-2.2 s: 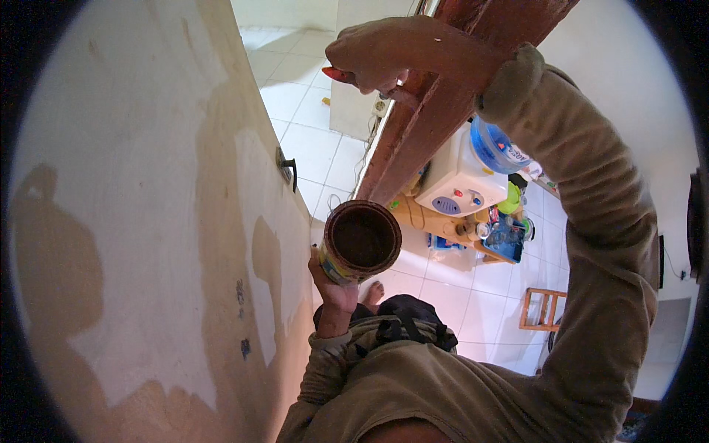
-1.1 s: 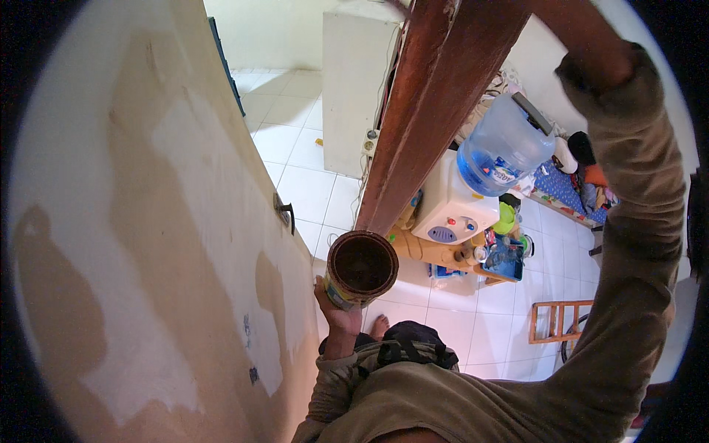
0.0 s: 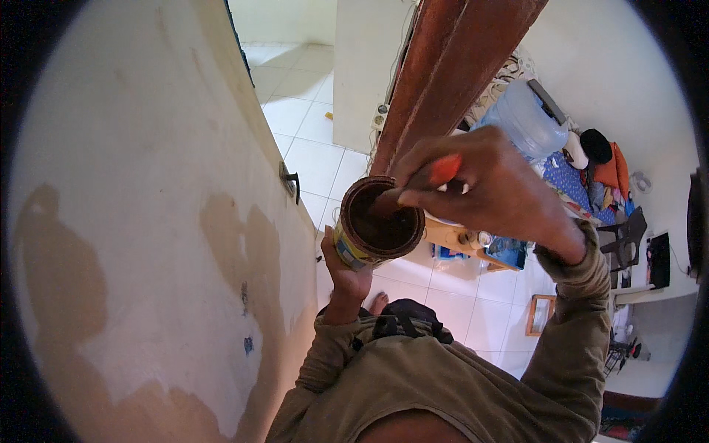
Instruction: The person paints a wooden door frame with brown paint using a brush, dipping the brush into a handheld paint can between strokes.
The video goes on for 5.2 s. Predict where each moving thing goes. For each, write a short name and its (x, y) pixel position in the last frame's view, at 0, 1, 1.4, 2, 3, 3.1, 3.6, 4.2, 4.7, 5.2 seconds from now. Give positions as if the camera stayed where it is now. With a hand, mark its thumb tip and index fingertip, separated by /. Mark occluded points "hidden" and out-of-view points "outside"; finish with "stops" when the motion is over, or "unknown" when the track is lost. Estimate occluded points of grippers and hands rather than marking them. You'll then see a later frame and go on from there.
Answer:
yellow can of brown paint: (377, 223) (376, 207) (386, 162) (390, 104) (372, 177) (373, 178) (367, 184) (369, 187) (358, 198) (355, 200)
paintbrush with orange-tipped handle: (412, 186) (439, 177) (462, 142) hidden hidden hidden outside hidden outside (421, 39)
left hand: (323, 230)/(353, 209) (320, 219)/(350, 200) (322, 174)/(355, 151) (313, 119)/(359, 91) (308, 189)/(345, 163) (308, 190)/(345, 164) (306, 198)/(340, 175) (307, 203)/(342, 179) (300, 214)/(332, 188) (296, 219)/(327, 191)
right hand: (411, 193)/(414, 179) (461, 160)/(456, 167) (501, 141)/(486, 145) unknown

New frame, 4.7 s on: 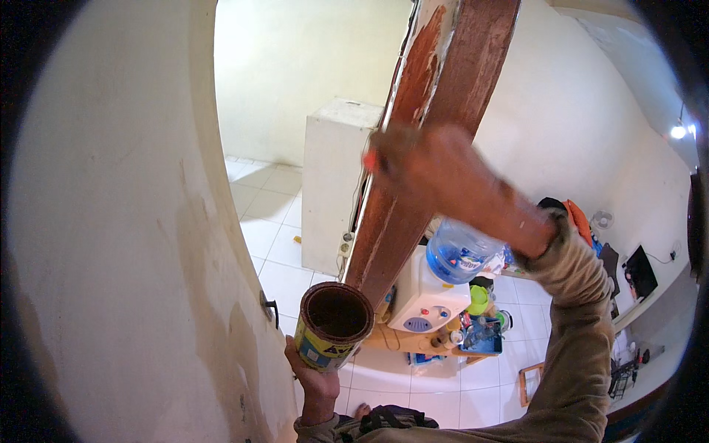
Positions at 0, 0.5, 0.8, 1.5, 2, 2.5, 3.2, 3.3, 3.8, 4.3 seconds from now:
paintbrush with orange-tipped handle: (383, 153) (372, 213) (375, 59) (384, 113) (385, 115) (431, 136) (434, 237) (472, 161) (463, 247) (434, 264)
right hand: (374, 165)/(391, 151) (369, 209)/(376, 191) (377, 82)/(404, 77) (368, 136)/(396, 121) (371, 126)/(393, 115) (428, 135)/(440, 124) (447, 250)/(438, 232) (476, 181)/(468, 161) (469, 249)/(463, 233) (452, 287)/(438, 268)

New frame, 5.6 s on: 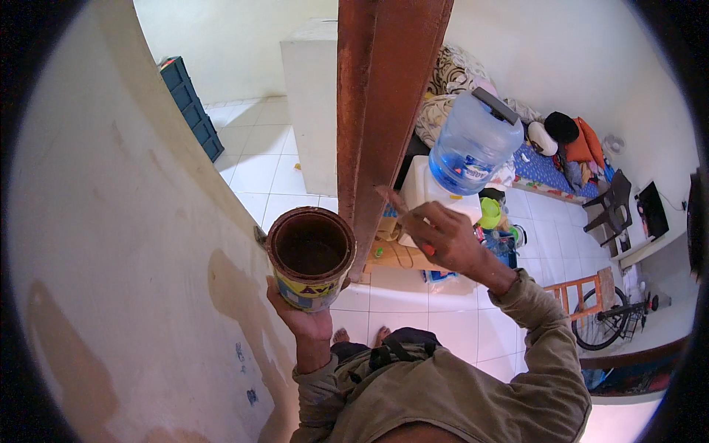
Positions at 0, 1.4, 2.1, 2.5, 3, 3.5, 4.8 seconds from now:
yellow can of brown paint: (310, 257) (301, 265) (307, 264) (338, 268) (351, 270) (352, 244) (324, 235)
paintbrush with orange-tipped handle: (405, 216) (407, 193) (418, 188) (407, 260) (391, 247) (414, 214) outside
left hand: (264, 282)/(278, 255) (262, 291)/(277, 262) (268, 288)/(282, 260) (290, 283)/(314, 259) (299, 284)/(324, 262) (296, 263)/(327, 241) (271, 257)/(309, 221)
right hand: (419, 231)/(407, 215) (420, 218)/(404, 200) (426, 217)/(418, 199) (411, 263)/(410, 249) (392, 251)/(394, 243) (442, 192)/(433, 207) outside

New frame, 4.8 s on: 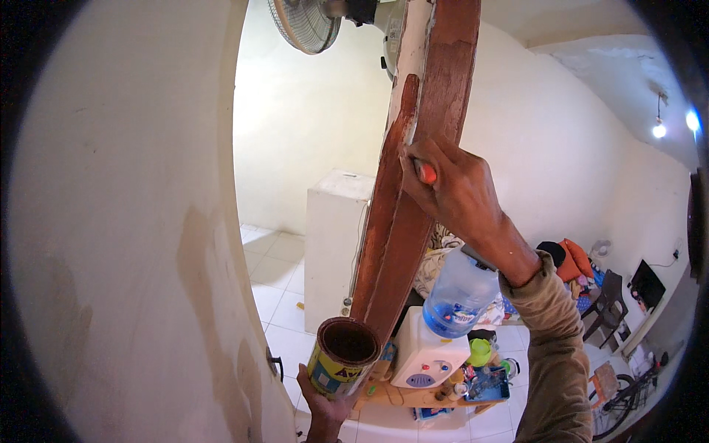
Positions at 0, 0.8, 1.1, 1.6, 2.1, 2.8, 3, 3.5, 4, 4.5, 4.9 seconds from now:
paintbrush with orange-tipped handle: (417, 162) (438, 90) (427, 100) (431, 54) (403, 75) (388, 63) (378, 152) (398, 91) (404, 138) (375, 291) (395, 219)
left hand: (300, 364)/(330, 346) (304, 368)/(331, 352) (303, 368)/(330, 352) (302, 371)/(330, 355) (303, 372)/(330, 355) (302, 372)/(327, 356) (300, 372)/(325, 356) (300, 374)/(326, 358) (300, 374)/(326, 358) (295, 377)/(315, 359) (293, 379)/(313, 363)
right hand: (414, 164)/(421, 144) (435, 100)/(428, 84) (435, 113)/(421, 91) (431, 73)/(422, 61) (390, 77)/(416, 80) (388, 81)/(410, 80) (385, 149)/(385, 135) (385, 104)/(402, 90) (398, 165)/(400, 149) (384, 299)/(376, 288) (405, 243)/(397, 222)

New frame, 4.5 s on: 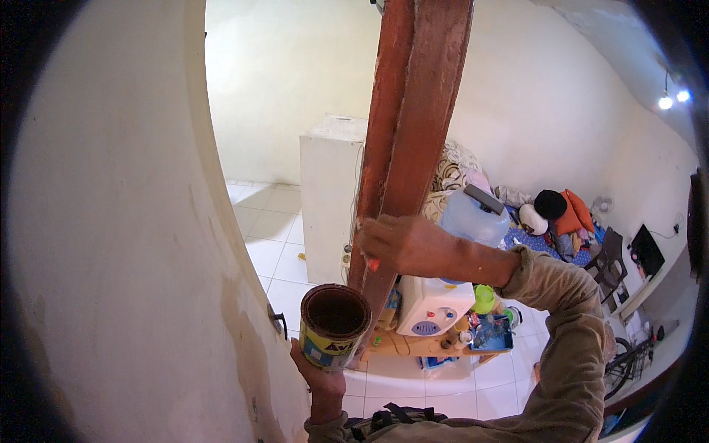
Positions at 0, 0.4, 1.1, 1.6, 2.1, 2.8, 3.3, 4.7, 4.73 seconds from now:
yellow can of brown paint: (333, 326) (331, 327) (342, 324) (355, 320) (362, 322) (363, 312) (361, 305) (349, 314) (348, 315)
paintbrush with orange-tipped handle: (368, 244) (385, 161) outside (397, 272) (396, 271) (407, 281) (403, 270) hidden outside
left hand: (293, 341)/(312, 320) (291, 344)/(310, 324) (297, 339)/(323, 317) (306, 333)/(331, 312) (313, 335)/(338, 318) (309, 329)/(338, 312) (312, 326)/(341, 306) (310, 332)/(338, 311) (309, 332)/(338, 311)
right hand: (378, 252)/(368, 240) (398, 188)/(387, 164) outside (397, 273)/(398, 263) (398, 274)/(398, 266) (433, 262)/(424, 279) (435, 259)/(423, 271) unknown

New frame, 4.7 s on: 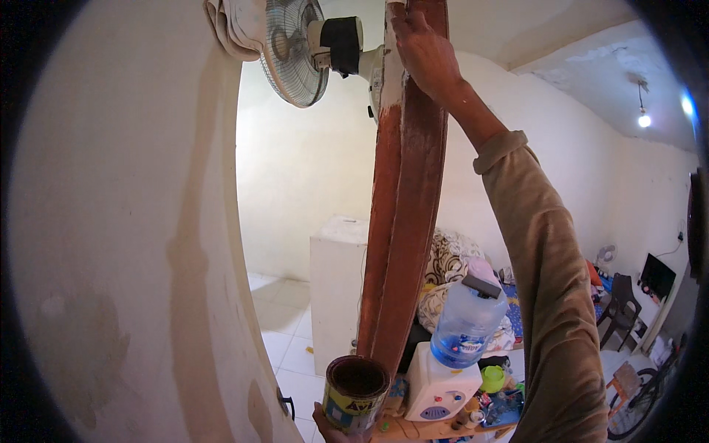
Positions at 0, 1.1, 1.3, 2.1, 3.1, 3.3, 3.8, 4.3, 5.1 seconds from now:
paintbrush with orange-tipped handle: (399, 17) (395, 13) (397, 13) (408, 7) (408, 7) (407, 10) (411, 16) (401, 19) (439, 27)
right hand: (409, 38)/(400, 15) (406, 30)/(403, 16) (409, 33)/(403, 20) (417, 34)/(408, 7) (420, 38)/(418, 18) (417, 36)/(414, 14) (416, 45)/(411, 23) (408, 43)/(401, 21) (443, 35)/(432, 2)

